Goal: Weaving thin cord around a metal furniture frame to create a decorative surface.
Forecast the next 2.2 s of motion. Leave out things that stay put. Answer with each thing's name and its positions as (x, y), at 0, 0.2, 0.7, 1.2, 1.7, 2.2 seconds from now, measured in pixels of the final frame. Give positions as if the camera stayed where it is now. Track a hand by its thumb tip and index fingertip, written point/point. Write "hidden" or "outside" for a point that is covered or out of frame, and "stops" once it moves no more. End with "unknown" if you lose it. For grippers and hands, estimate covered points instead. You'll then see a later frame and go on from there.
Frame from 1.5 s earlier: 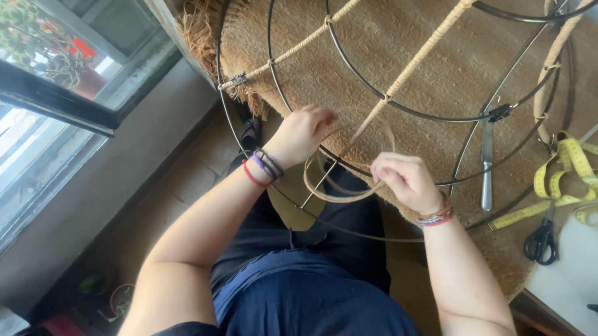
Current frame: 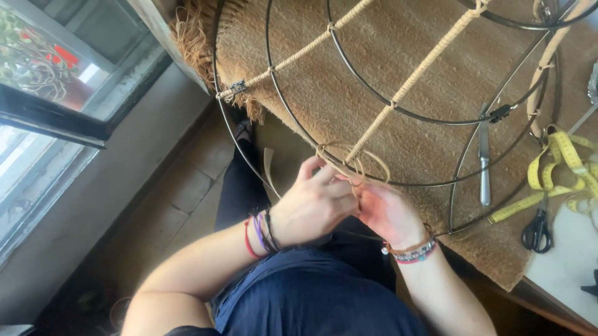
thin tan weaving cord: (353, 166) (359, 166) (332, 177) (328, 175) (322, 190) (326, 195)
left hand: (361, 210)/(348, 205) (364, 227)/(354, 217) (297, 193)/(278, 195) (294, 164)/(290, 140) (277, 138)/(279, 154) (313, 192)/(304, 162)
right hand: (360, 179)/(346, 181) (387, 167)/(344, 169) (342, 180)/(333, 169) (342, 183)/(331, 173) (345, 172)/(337, 176) (346, 173)/(337, 179)

